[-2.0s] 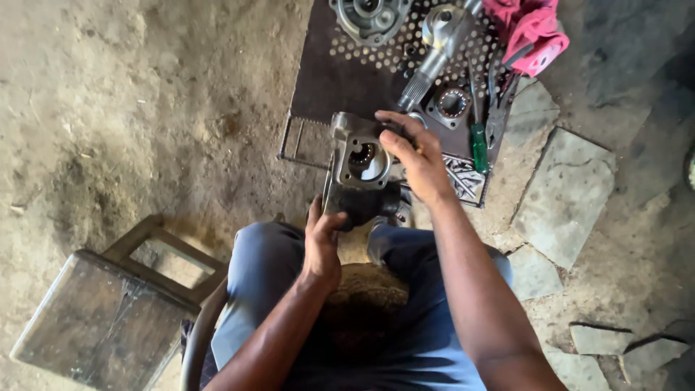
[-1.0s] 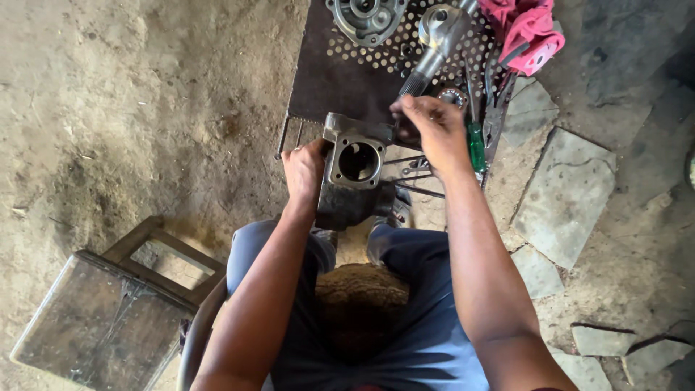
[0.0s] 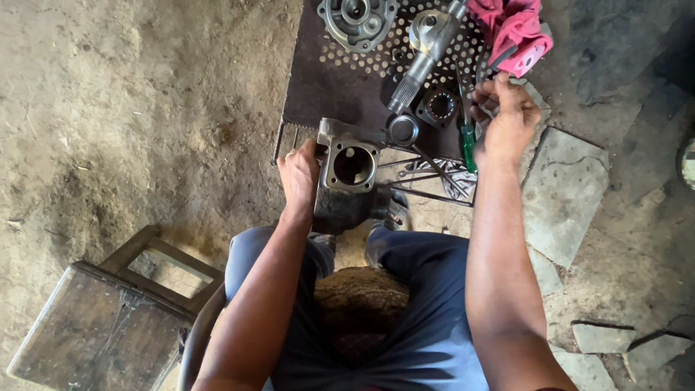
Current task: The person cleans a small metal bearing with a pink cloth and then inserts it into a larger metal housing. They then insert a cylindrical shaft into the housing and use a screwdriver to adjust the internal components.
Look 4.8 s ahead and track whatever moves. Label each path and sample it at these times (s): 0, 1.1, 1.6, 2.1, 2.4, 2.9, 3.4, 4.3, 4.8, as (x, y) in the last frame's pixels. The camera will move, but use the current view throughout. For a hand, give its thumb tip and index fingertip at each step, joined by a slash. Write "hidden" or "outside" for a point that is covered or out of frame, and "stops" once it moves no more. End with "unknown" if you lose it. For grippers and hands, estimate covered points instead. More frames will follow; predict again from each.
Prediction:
steel worm gear shaft: hidden outside outside outside (430, 115) (391, 172) (410, 238) (382, 205) (367, 201)
left hand: (316, 151)/(318, 152) (325, 149)/(330, 136) (314, 128)/(314, 123) (305, 125)/(304, 121) (308, 154)/(300, 131) (360, 179)/(365, 139) (311, 217)/(314, 191) (318, 155)/(358, 162) (326, 155)/(354, 158)
right hand: (505, 75)/(496, 93) (437, 0)/outside outside outside (398, 139)/(422, 90) (369, 209)/(399, 139) (411, 259)/(434, 212) (381, 225)/(394, 181) (359, 218)/(367, 174)

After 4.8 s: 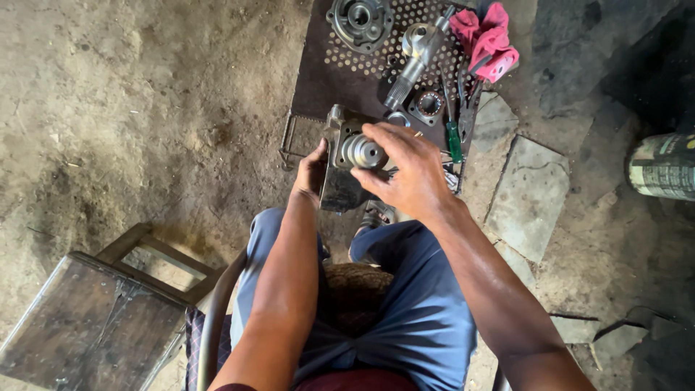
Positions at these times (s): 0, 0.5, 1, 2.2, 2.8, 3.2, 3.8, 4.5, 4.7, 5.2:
left hand: (322, 138)/(347, 143) (322, 140)/(346, 145) (321, 141)/(346, 143) (320, 143)/(341, 145) (319, 143)/(341, 144) (320, 143)/(339, 144) (319, 143)/(337, 144) (319, 142)/(339, 142) (319, 142)/(339, 142) (312, 148)/(322, 144)
right hand: (358, 170)/(367, 126) (354, 169)/(365, 131) (352, 167)/(364, 130) (349, 167)/(356, 138) (346, 172)/(365, 135) (343, 165)/(366, 128) (350, 157)/(366, 129) (351, 150)/(367, 131) stops

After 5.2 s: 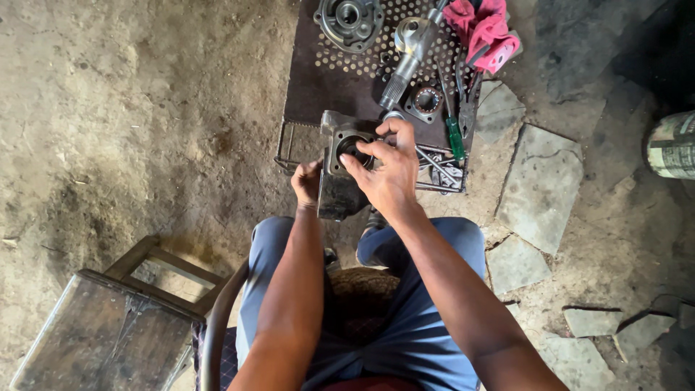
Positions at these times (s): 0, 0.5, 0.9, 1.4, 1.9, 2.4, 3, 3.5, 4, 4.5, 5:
left hand: (311, 157)/(320, 152) (312, 162)/(321, 151) (330, 158)/(342, 150) (341, 161)/(350, 147) (341, 158)/(349, 148) (344, 157)/(351, 149) (339, 156)/(351, 148) (338, 154)/(343, 146) (333, 154)/(342, 150) (338, 155)/(343, 148) (341, 146)/(349, 142)
right hand: (344, 159)/(361, 146) (347, 162)/(354, 145) (346, 158)/(366, 151) (360, 165)/(368, 144) (360, 165)/(369, 142) (361, 165)/(370, 141) (366, 165)/(374, 144) (431, 122)/(435, 103) (424, 115)/(430, 102) (357, 163)/(358, 137) (402, 126)/(403, 122)

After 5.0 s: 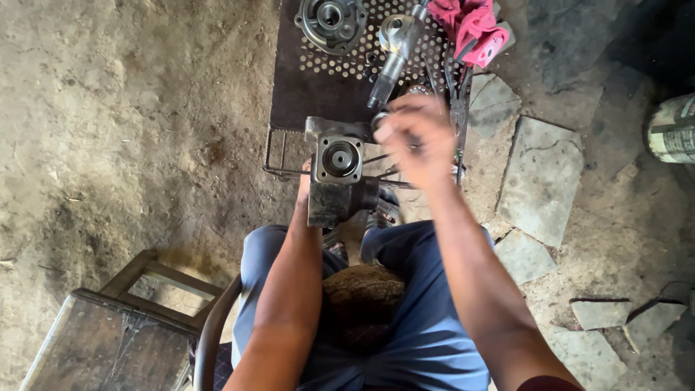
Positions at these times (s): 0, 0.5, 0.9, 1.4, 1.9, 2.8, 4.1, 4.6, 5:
caged ball bearing ring: (418, 92) (420, 98) (425, 96) (434, 95) (427, 97) (338, 152) stops
left hand: (329, 147)/(338, 143) (324, 157)/(333, 151) (324, 160)/(330, 155) (318, 155)/(331, 154) (324, 157)/(336, 152) (315, 153)/(339, 146) (319, 156)/(335, 152) (321, 151)/(335, 146) (323, 149)/(332, 142)
right hand: (387, 129)/(388, 125) (414, 121)/(418, 103) (429, 105)/(434, 96) (443, 98)/(445, 93) (437, 99)/(438, 91) (343, 140)/(342, 131) (337, 171)/(341, 147) (371, 127)/(377, 119) (383, 138)/(396, 116)

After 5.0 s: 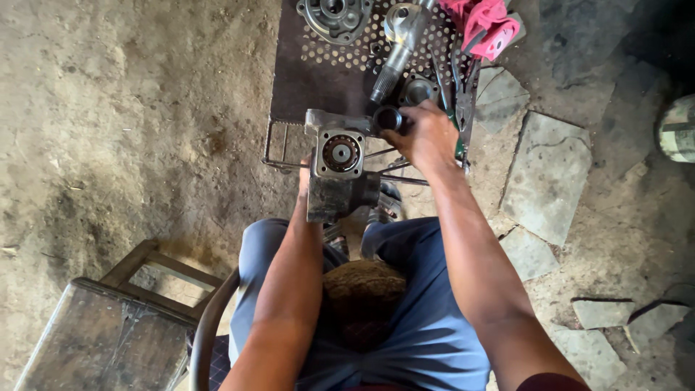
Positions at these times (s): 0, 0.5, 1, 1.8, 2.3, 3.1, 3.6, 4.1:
smooth steel bearing race ring: (388, 119) (389, 123) (405, 116) (339, 159) (346, 162) stops
left hand: (326, 145)/(334, 137) (294, 163)/(300, 163) (282, 180)/(283, 174) (322, 193)/(300, 166) (342, 186)/(327, 145) (332, 166)/(318, 163) (332, 159)/(319, 159) (349, 166)/(325, 144)
right hand: (386, 135)/(400, 112) (378, 135)/(407, 125) (405, 131)/(408, 104) (331, 179)/(326, 137) (377, 138)/(382, 126) (351, 154)/(357, 143) (354, 143)/(362, 117) (360, 139)/(360, 117)

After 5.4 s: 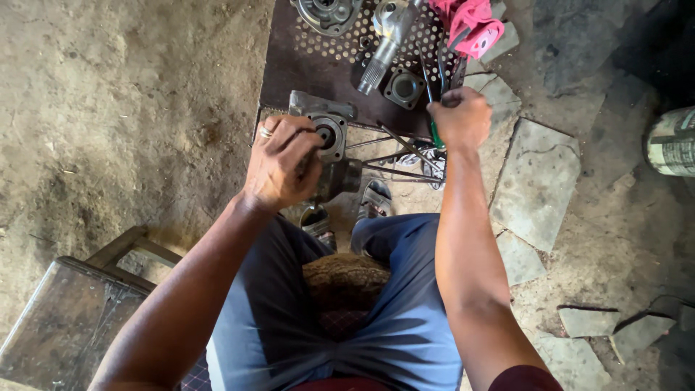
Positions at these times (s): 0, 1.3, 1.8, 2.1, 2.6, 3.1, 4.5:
green-handled screwdriver: (432, 106) (407, 124) (408, 140) (396, 121) (402, 145) (361, 122) (348, 120)
left hand: (314, 156)/(318, 140) (329, 166)/(321, 121) (329, 165)/(319, 121) (329, 163)/(320, 119) (327, 163)/(314, 116) (325, 158)/(291, 98) (317, 148)/(299, 102)
right hand: (434, 108)/(447, 100) (368, 134)/(370, 116) (356, 131)/(355, 119) (360, 131)/(361, 116) (360, 143)/(364, 127) (329, 129)/(325, 115) (331, 125)/(330, 110)

